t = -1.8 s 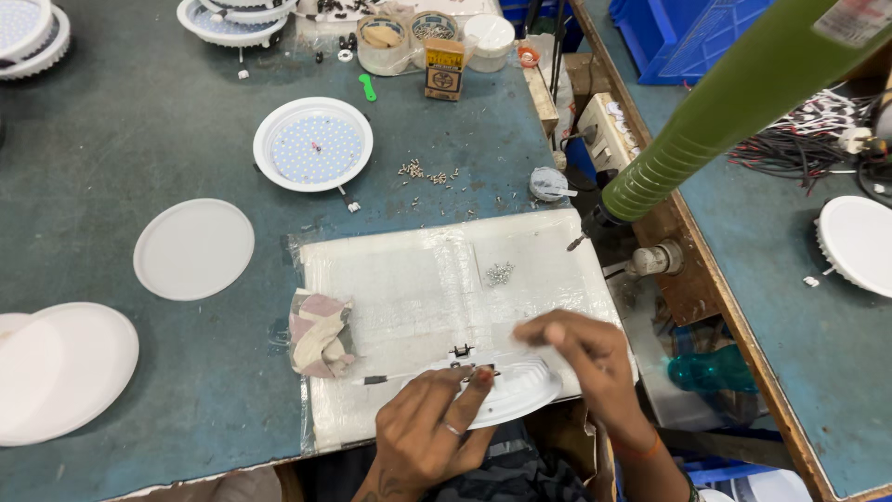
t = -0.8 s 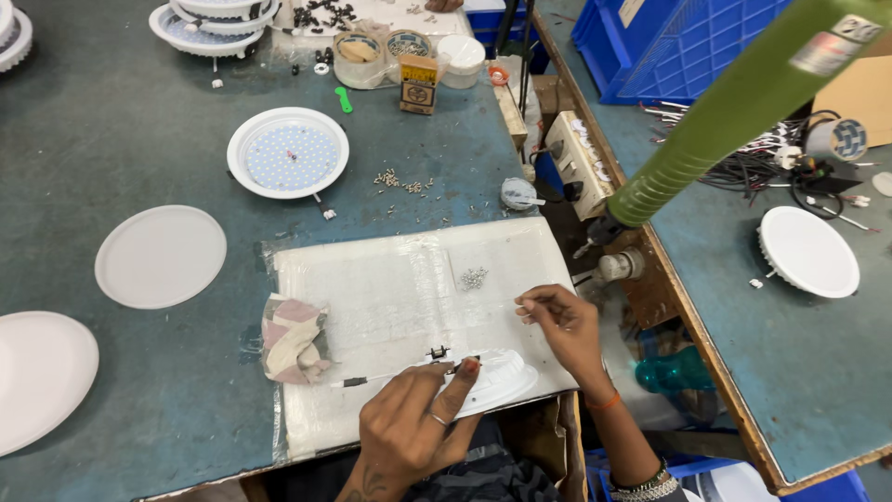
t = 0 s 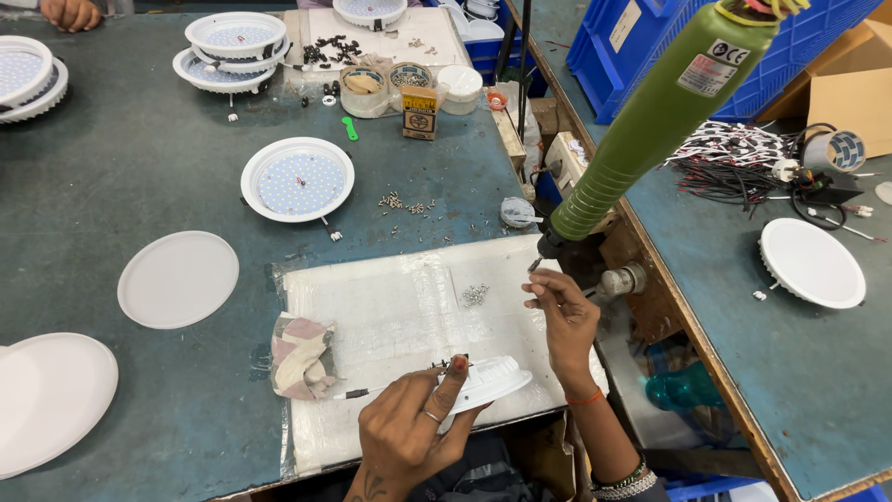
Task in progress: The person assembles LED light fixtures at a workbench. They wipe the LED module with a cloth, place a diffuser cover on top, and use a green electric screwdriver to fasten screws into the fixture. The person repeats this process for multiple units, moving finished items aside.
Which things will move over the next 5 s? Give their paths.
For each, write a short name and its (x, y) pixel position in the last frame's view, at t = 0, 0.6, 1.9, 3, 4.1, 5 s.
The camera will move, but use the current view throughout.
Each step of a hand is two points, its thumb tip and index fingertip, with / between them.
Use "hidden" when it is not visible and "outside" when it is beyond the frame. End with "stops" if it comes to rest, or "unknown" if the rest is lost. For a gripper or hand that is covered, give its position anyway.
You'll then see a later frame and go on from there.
green electric screwdriver: (652, 128) (683, 125) (665, 132) (665, 132) (667, 119) (642, 127)
right hand: (537, 287)/(533, 279) (545, 276)/(550, 259) (563, 229)/(553, 218) (509, 294)/(507, 288) (558, 272)/(556, 259) (533, 280)/(533, 263)

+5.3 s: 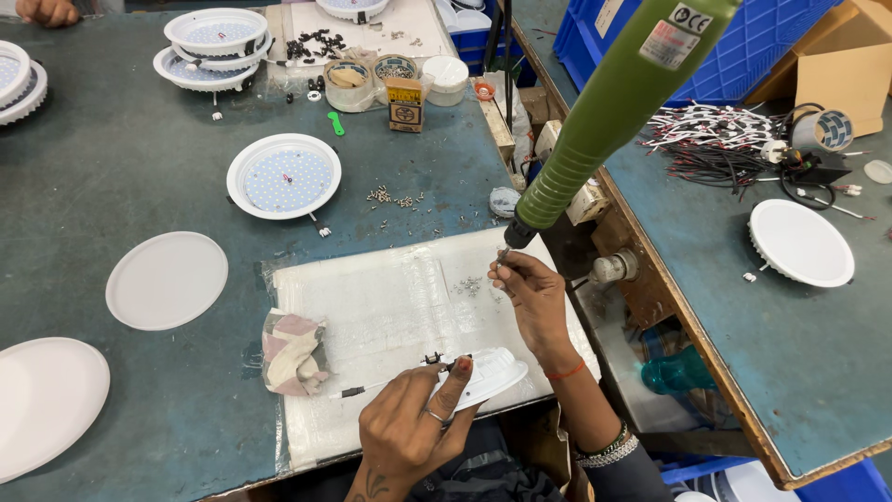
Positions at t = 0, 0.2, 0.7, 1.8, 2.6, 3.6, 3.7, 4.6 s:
white round light fixture with black clips: (470, 379) (469, 379) (467, 379) (470, 379) (469, 377) (448, 381) (447, 380) (442, 376)
green electric screwdriver: (613, 114) (608, 117) (636, 109) (628, 119) (695, 162) (640, 298) (644, 301) (619, 299)
left hand: (473, 397)/(465, 352) (472, 396)/(465, 353) (473, 395)/(461, 351) (477, 392)/(470, 350) (477, 389)/(478, 343) (473, 384)/(471, 339) (471, 385)/(473, 338) (474, 378)/(470, 331)
right hand: (503, 272)/(501, 257) (497, 276)/(496, 262) (510, 277)/(511, 256) (566, 220)/(545, 202) (799, 136)/(648, 185) (782, 286)/(646, 264) (786, 301)/(645, 274) (745, 268)/(627, 276)

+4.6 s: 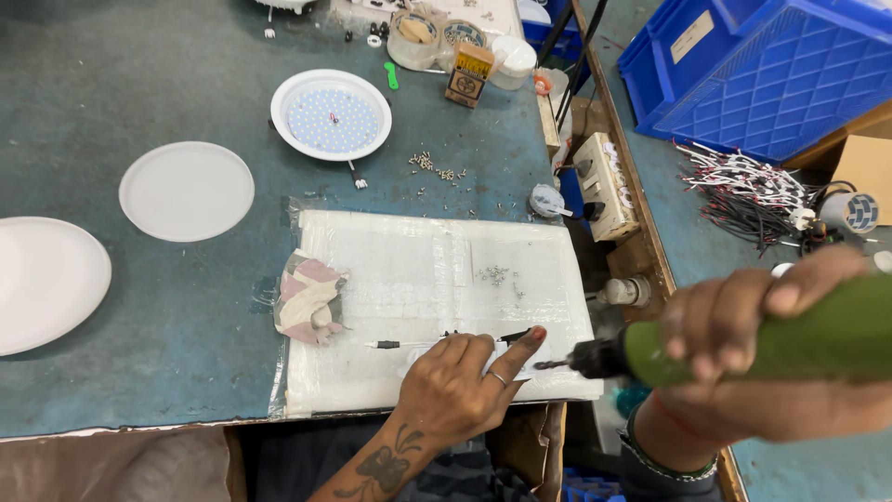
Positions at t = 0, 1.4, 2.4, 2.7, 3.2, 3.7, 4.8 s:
white round light fixture with black clips: (491, 363) (510, 380) (484, 371) (487, 370) (504, 377) (506, 378) (514, 377)
green electric screwdriver: (774, 339) (765, 154) (765, 154) (765, 154) (765, 154) (765, 154) outside
left hand: (516, 372)/(538, 326) (527, 413)/(516, 311) (485, 394)/(505, 325) (513, 375)/(538, 346) (522, 407)/(547, 367) (520, 404)/(546, 365) (526, 403)/(541, 354)
right hand: outside/(777, 316) (547, 413)/(517, 347) (534, 365)/(527, 360) (539, 348)/(528, 362) (582, 300)/(574, 299) (531, 296)/(530, 290) (612, 283)/(613, 265)

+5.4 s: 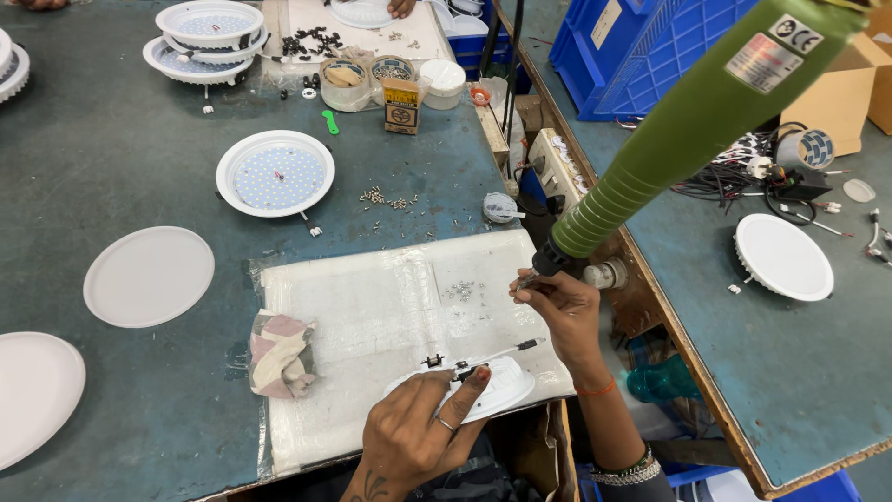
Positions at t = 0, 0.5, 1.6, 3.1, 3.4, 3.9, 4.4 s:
white round light fixture with black clips: (467, 390) (465, 389) (469, 390) (455, 386) (442, 388) (445, 388) (452, 388)
green electric screwdriver: (683, 137) (615, 119) (672, 139) (563, 132) (563, 132) (563, 132) (593, 136)
right hand: (520, 294)/(522, 274) (508, 293)/(502, 270) (778, 145)/(615, 186) (525, 371)/(518, 368) (485, 401)/(476, 388) (501, 392)/(481, 390) (684, 151)/(604, 128)

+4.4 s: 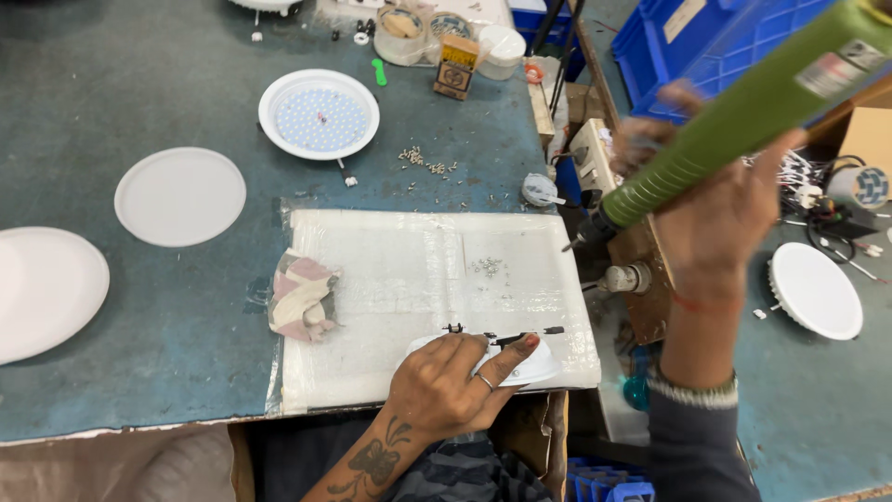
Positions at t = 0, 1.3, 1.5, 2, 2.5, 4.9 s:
white round light fixture with black clips: (488, 363) (477, 360) (476, 361) (475, 357) (475, 360) (823, 283)
green electric screwdriver: (732, 123) (732, 272) (726, 275) (728, 278) (746, 320) (680, 176)
left hand: (521, 393)/(533, 334) (521, 376)/(539, 323) (521, 377)/(536, 323) (517, 367)/(540, 325) (514, 377)/(526, 321) (431, 267)/(415, 224)
right hand: (797, 162)/(705, 124) (851, 274)/(698, 242) (834, 288)/(695, 250) (861, 283)/(675, 283) outside/(685, 311) (785, 297)/(807, 266)

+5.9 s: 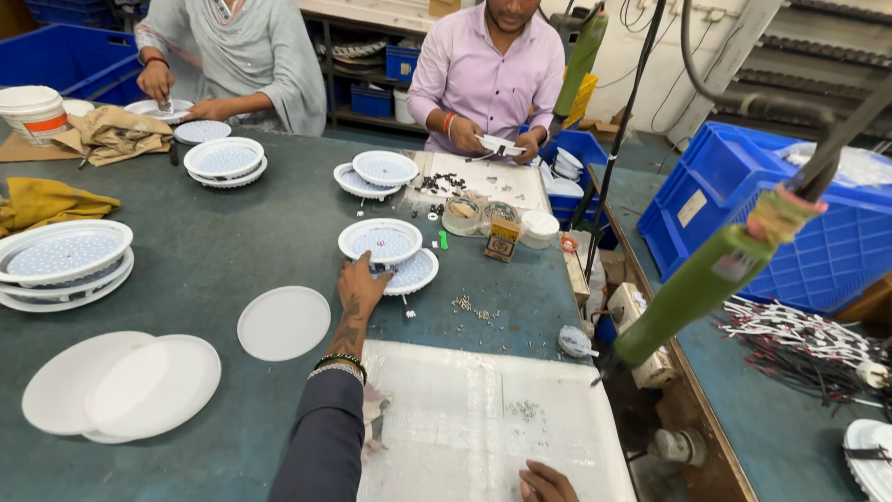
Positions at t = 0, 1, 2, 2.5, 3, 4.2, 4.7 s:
pink and cream cloth: (374, 416) hidden (526, 444) (458, 401) (426, 418) (436, 467) (451, 411)
white round fixture with exposed LEDs: (379, 243) (300, 327) (448, 457) (444, 451) stops
left hand: (391, 274)/(368, 252) (281, 401)/(271, 371) outside/(398, 430) (414, 434)/(414, 403) (404, 418)/(413, 400) (416, 427)/(413, 403) (412, 428)/(416, 403)
right hand: (511, 439)/(513, 435) (327, 468)/(320, 423) (543, 454)/(521, 428) (471, 428)/(456, 402) (449, 447)/(422, 422) outside (484, 436)/(458, 419)

